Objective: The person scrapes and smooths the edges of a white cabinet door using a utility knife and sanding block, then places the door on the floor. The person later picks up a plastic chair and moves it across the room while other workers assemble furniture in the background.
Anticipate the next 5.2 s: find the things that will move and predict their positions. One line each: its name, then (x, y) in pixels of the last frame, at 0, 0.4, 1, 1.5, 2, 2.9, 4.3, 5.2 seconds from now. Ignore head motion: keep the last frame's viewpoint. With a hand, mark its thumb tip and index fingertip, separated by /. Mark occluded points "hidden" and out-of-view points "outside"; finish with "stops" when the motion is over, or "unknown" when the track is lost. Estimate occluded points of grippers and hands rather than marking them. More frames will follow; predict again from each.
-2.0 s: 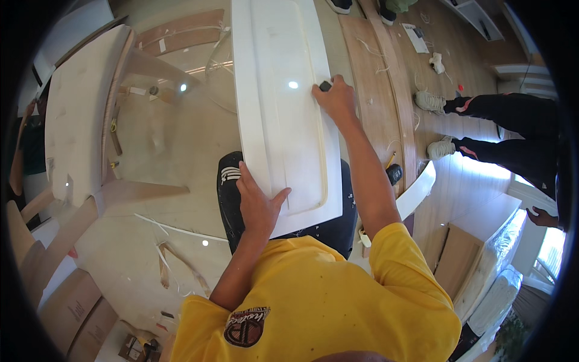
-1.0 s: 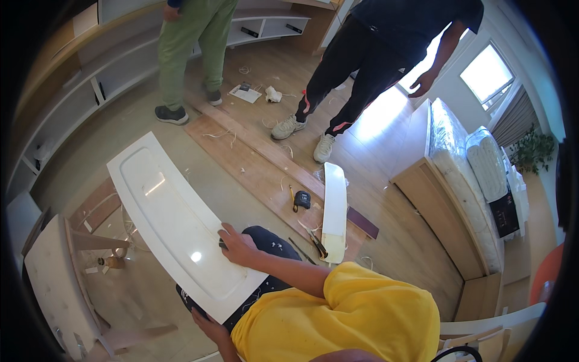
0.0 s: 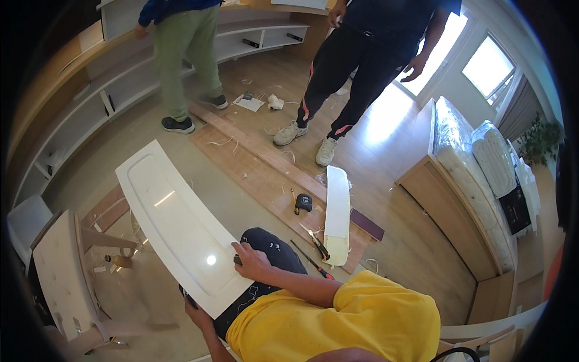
white cabinet door panel: (183, 228) (183, 231) (184, 245) (184, 244) (184, 245) (183, 243) (181, 246) (182, 253)
small dark sanding block: (238, 260) (240, 260) (246, 255) (246, 252) (247, 253) (245, 253) (243, 255) (233, 300)
left hand: (197, 298)/(185, 296) (207, 321)/(200, 316) (227, 328)/(215, 322) (219, 331)/(217, 331) (195, 310)/(195, 312) (220, 331)/(209, 322) (233, 349)/(222, 344) (215, 349)/(211, 346)
right hand: (237, 266)/(234, 243) (239, 267)/(238, 244) (240, 258)/(238, 241) (241, 257)/(238, 243) (242, 256)/(239, 243) (237, 259)/(237, 243) (235, 260)/(235, 244) (229, 313)/(218, 295)

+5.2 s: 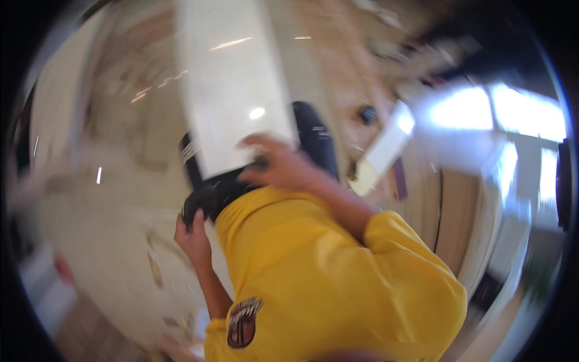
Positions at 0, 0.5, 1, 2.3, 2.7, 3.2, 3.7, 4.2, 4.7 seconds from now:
white cabinet door panel: (233, 77) (256, 69) (252, 70) (228, 44) (221, 27) (224, 31) (222, 33) (235, 34) (231, 29)
small dark sanding block: (260, 162) hidden hidden (335, 87) outside outside outside outside outside
flat black rounded case: (193, 210) (358, 205) (344, 240) hidden hidden hidden hidden hidden hidden
left hand: (199, 211)/(196, 206) (248, 138)/(241, 115) (243, 140)/(243, 124) (242, 23)/(234, 15) (241, 28)/(236, 17) (236, 10)/(226, 1) (238, 12)/(231, 4) (248, 9)/(245, 2) (247, 7)/(241, 1)
right hand: (245, 175)/(245, 148) (359, 204)/(357, 206) (348, 239)/(342, 243) (326, 79)/(326, 83) (247, 4)/outside outside outside outside outside

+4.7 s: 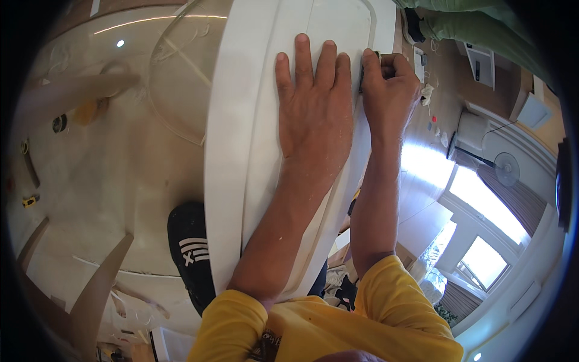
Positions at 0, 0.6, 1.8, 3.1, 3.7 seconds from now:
white cabinet door panel: (291, 122) (292, 115) (297, 111) (300, 111) (302, 114)
small dark sanding block: (371, 67) (368, 60) (371, 42) (365, 64) (375, 43)
right hand: (368, 57)/(375, 67) (370, 35)/(376, 49) (372, 28)/(377, 41) (373, 46)/(375, 60) (377, 29)/(380, 43)

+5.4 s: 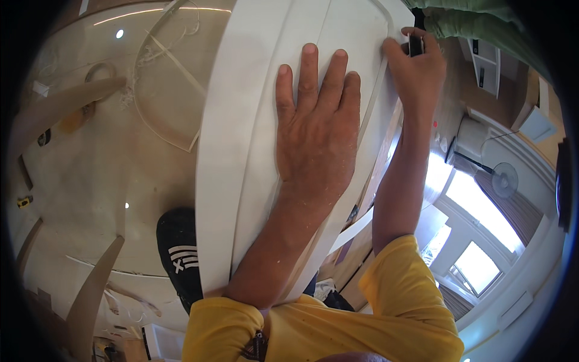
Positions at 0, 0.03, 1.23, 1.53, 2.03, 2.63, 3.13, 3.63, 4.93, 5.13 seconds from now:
white cabinet door panel: (294, 127) (294, 127) (281, 174) (274, 168) (231, 175) (217, 175) (201, 156) (283, 185) (292, 169) (294, 168)
small dark sanding block: (415, 44) (416, 40) (350, 121) (363, 168) (304, 229) (303, 228) hidden hidden hidden hidden
black and yellow utility knife: hidden hidden hidden hidden (315, 242) (317, 233) (331, 246) (390, 198) (453, 94) (445, 143)
left hand: (349, 106)/(351, 81) (350, 106)/(352, 81) (336, 91)/(351, 75) (345, 124)/(356, 106) (334, 90)/(309, 53) (310, 74)/(278, 46) (312, 54)/(306, 20) (336, 147)/(341, 124) (339, 143)/(333, 113) (342, 144)/(335, 113)
right hand: (390, 40)/(409, 32) (391, 36)/(409, 28) (346, 136)/(360, 122) (355, 176)/(364, 168) (302, 241)/(309, 236) (308, 235)/(314, 230) (325, 245)/(321, 245) (383, 189)/(382, 179) (388, 49)/(389, 45) (376, 107)/(371, 101)

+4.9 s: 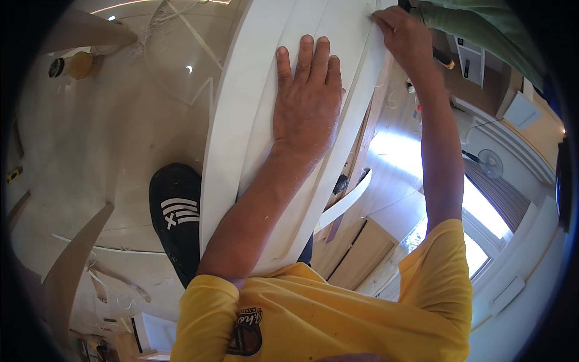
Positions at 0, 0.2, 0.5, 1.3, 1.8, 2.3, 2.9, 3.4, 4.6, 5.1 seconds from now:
black and yellow utility knife: (432, 54) (429, 90) (441, 62) (439, 62) (424, 113) (444, 52) (440, 70) (427, 117) (432, 98) (393, 108)
left hand: (337, 91)/(332, 62) (339, 92)/(334, 62) (339, 94)/(335, 64) (341, 92)/(334, 59) (338, 93)/(333, 60) (331, 111)/(336, 58) stops
right hand: (376, 20)/(377, 17) (367, 64)/(363, 59) (382, 26)/(378, 22) (382, 29)/(375, 25) (366, 87)/(355, 82) (385, 9)/(386, 9) (382, 31)/(377, 28) (372, 78)/(362, 73) (375, 66)/(368, 61) (380, 55)/(392, 63)

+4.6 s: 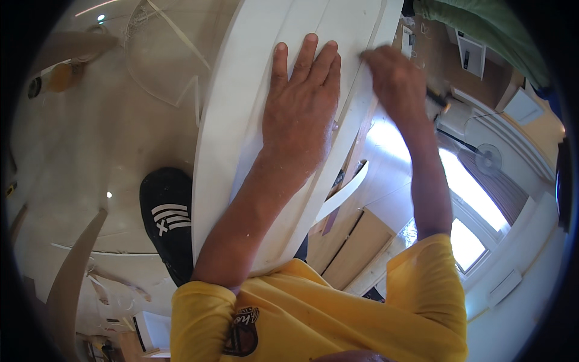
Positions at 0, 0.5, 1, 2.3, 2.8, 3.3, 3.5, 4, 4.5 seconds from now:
black and yellow utility knife: (432, 96) (390, 106) (383, 101) (443, 54) (427, 102) (423, 119) (426, 116) (416, 135) (442, 56)
left hand: (328, 115)/(336, 57) (326, 113)/(333, 58) (327, 112)/(336, 59) (335, 116)/(342, 63) (329, 108)/(337, 63) (322, 102)/(334, 65) (320, 98)/(331, 65) (317, 98)/(331, 60) (312, 97)/(328, 61)
right hand: (371, 60)/(364, 55) (376, 49)/(389, 56) (371, 51)/(383, 51) (392, 4)/outside (374, 49)/(372, 44) (369, 77)/(363, 69) (370, 68)/(364, 62) (361, 101)/(353, 92) (388, 7)/(388, 5)

